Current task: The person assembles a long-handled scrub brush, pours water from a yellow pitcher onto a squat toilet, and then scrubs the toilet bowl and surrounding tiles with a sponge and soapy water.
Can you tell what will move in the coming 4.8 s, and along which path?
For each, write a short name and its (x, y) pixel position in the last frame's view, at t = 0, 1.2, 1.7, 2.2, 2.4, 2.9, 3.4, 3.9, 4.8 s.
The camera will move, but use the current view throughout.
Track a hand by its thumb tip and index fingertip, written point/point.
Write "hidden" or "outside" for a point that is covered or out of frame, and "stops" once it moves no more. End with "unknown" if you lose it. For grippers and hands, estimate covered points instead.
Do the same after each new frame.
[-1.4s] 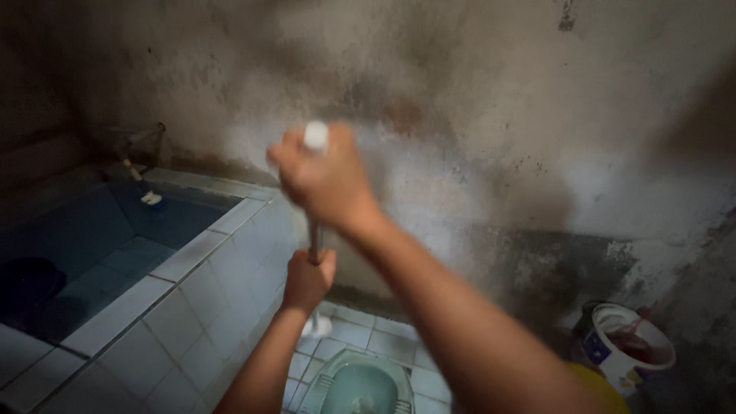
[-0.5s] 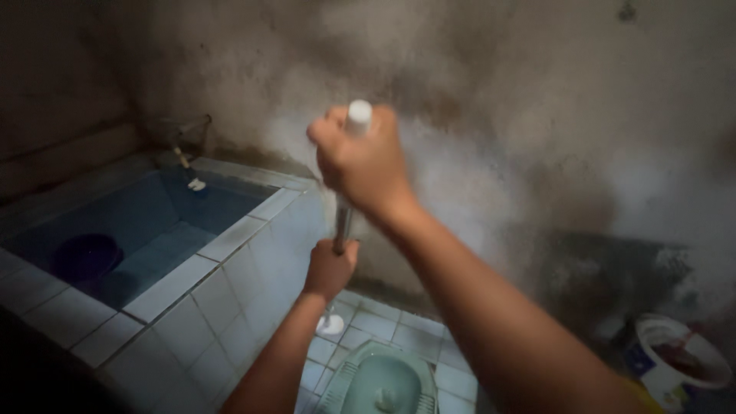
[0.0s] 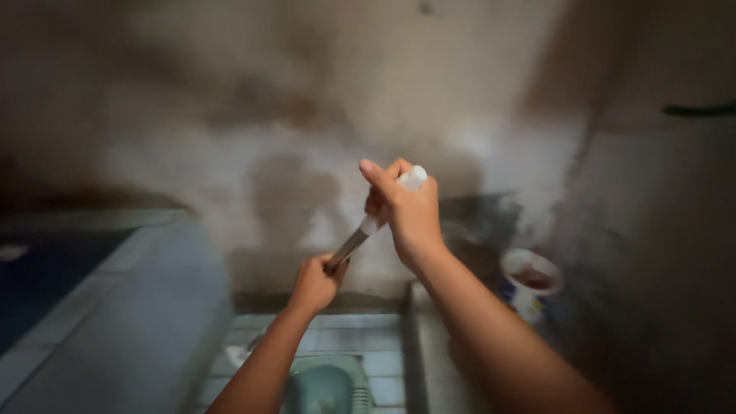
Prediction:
long-handled scrub brush: (338, 260) (429, 307) (402, 294) (400, 289) (402, 290) (399, 294) (328, 243) (119, 302) outside
small yellow bucket: hidden (497, 352) (457, 340) (436, 326) (437, 329) (454, 321) (447, 336) stops
left hand: (344, 264)/(343, 268) (429, 314)/(425, 311) (398, 301)/(395, 294) (398, 293)/(394, 289) (396, 295)/(396, 291) (390, 300)/(386, 299) (317, 261)/(314, 248) (202, 286)/(196, 305) (54, 395)/outside
right hand: (365, 165)/(387, 190) (517, 369)/(537, 375) (461, 318)/(463, 321) (448, 303)/(451, 305) (459, 327)/(465, 323) (459, 331)/(466, 307) (374, 159)/(376, 177) outside unknown

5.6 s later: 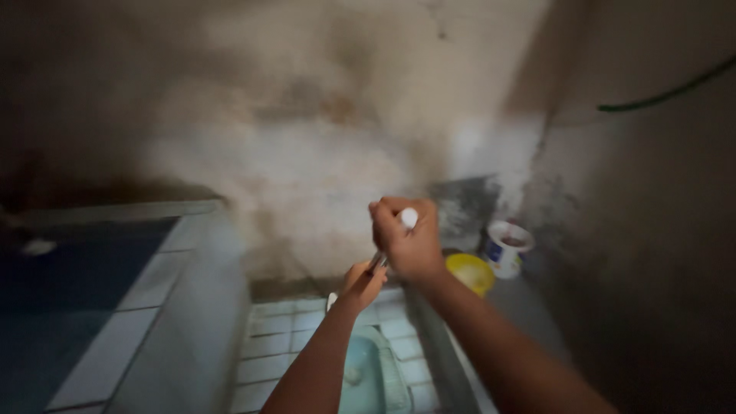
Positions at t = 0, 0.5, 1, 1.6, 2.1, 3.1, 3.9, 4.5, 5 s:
long-handled scrub brush: (375, 263) (432, 269) (464, 261) (481, 277) (473, 322) outside outside outside outside
left hand: (384, 263)/(384, 275) (443, 270)/(440, 276) (469, 274)/(461, 288) (476, 285)/(464, 302) (483, 317)/(479, 320) (476, 385)/(454, 408) (386, 399)/outside outside outside
right hand: (373, 205)/(385, 238) (424, 200)/(432, 227) (473, 139)/(484, 174) (500, 164)/(517, 201) (478, 270)/(496, 293) (440, 247)/(428, 291) (101, 357)/(108, 409) outside unknown

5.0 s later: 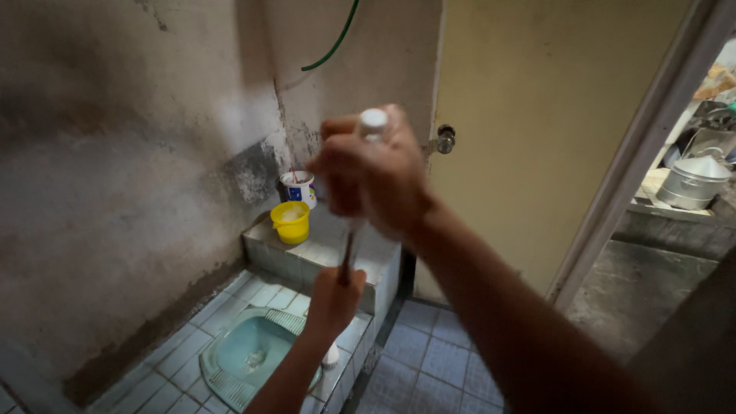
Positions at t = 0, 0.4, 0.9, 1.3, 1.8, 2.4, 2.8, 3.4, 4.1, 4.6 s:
long-handled scrub brush: (346, 267) (322, 288) (339, 286) (331, 264) (322, 268) (278, 225) (227, 227) (181, 251) (111, 312) (69, 384)
left hand: (359, 275)/(352, 297) (340, 283)/(339, 280) (363, 276)/(353, 266) (345, 267)/(342, 288) (335, 262)/(334, 281) (288, 230)/(289, 236) (226, 246)/(227, 260) (189, 269)/(193, 284) (147, 318)/(151, 343) (130, 356)/(128, 384)
right hand: (325, 158)/(343, 183) (275, 227)/(280, 223) (297, 245)/(321, 251) (294, 150)/(315, 174) (290, 215)/(320, 228) (281, 191)/(296, 194) (231, 174)/(249, 177) (164, 152)/(196, 158) (4, 152)/(64, 176) outside

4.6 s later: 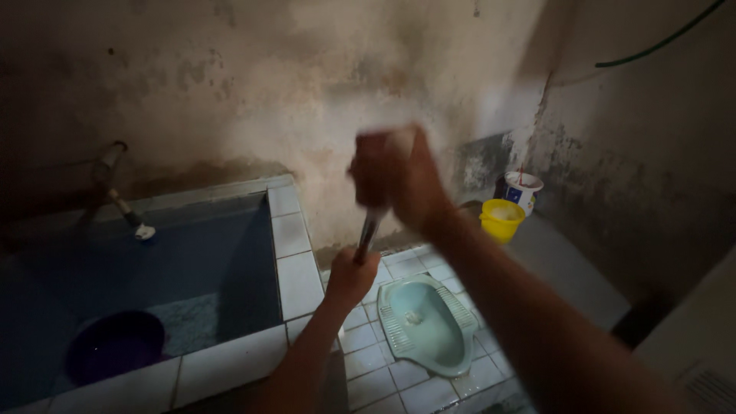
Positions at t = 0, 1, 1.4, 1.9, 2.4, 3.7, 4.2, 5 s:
long-handled scrub brush: (362, 247) (378, 283) (385, 262) (392, 304) (413, 284) (335, 344) (394, 363) (338, 369)
left hand: (374, 254)/(366, 270) (394, 275)/(388, 284) (391, 264)/(381, 284) (398, 290)/(387, 315) (430, 282)/(410, 299) (373, 327)/(362, 345) (431, 339)/(416, 358) (399, 343)/(384, 360)
right hand: (377, 126)/(379, 163) (355, 221)/(367, 242) (358, 109)/(356, 152) (375, 243)/(399, 269) (510, 100)/(480, 199) (387, 177)/(382, 270) (573, 121)/(509, 272) unknown

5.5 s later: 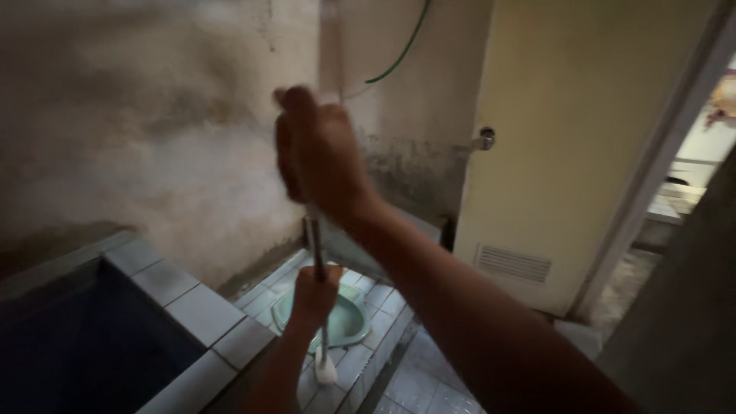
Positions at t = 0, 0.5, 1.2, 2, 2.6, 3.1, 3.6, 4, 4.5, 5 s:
long-handled scrub brush: (319, 263) (333, 263) (335, 261) (321, 265) (300, 276) (303, 269) (303, 266) (304, 249) (271, 259) (287, 253)
left hand: (334, 269)/(332, 288) (346, 267)/(343, 289) (346, 272)/(344, 292) (335, 274)/(332, 294) (319, 276)/(316, 298) (317, 269)/(316, 290) (313, 268)/(309, 287) (307, 259)/(301, 280) (271, 268)/(261, 285) (282, 254)/(268, 260)
right hand: (296, 79)/(298, 159) (300, 74)/(308, 160) (324, 59)/(329, 138) (299, 58)/(303, 142) (275, 24)/(275, 135) (330, 38)/(309, 121) (327, 113)/(319, 171) (324, 94)/(329, 142) (254, 187)/(261, 201) (302, 193)/(316, 213)

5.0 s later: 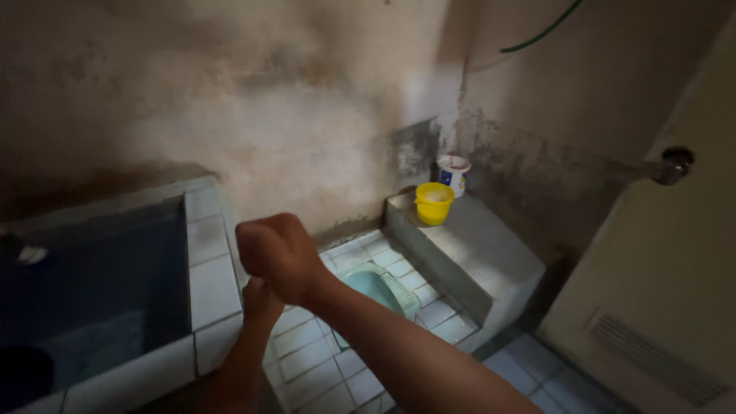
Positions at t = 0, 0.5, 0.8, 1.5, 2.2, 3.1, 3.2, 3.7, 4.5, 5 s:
long-handled scrub brush: (260, 282) (302, 248) (307, 225) (319, 173) (378, 164) (379, 159) (375, 164) (423, 153) (380, 158) (398, 150)
left hand: (287, 267)/(276, 266) (308, 260)/(297, 239) (308, 235)/(299, 241) (314, 194)/(308, 210) (366, 172)/(364, 186) (360, 181)/(356, 192) (355, 183)/(351, 195) (411, 162)/(408, 174) (364, 179)/(356, 190) (382, 169)/(377, 187)
right hand: (243, 229)/(260, 262) (298, 195)/(307, 209) (300, 170)/(309, 182) (325, 79)/(332, 112) (397, 85)/(404, 108) (412, 77)/(414, 103) (402, 83)/(409, 105) (439, 78)/(443, 102) (416, 78)/(417, 103) (437, 69)/(434, 92)

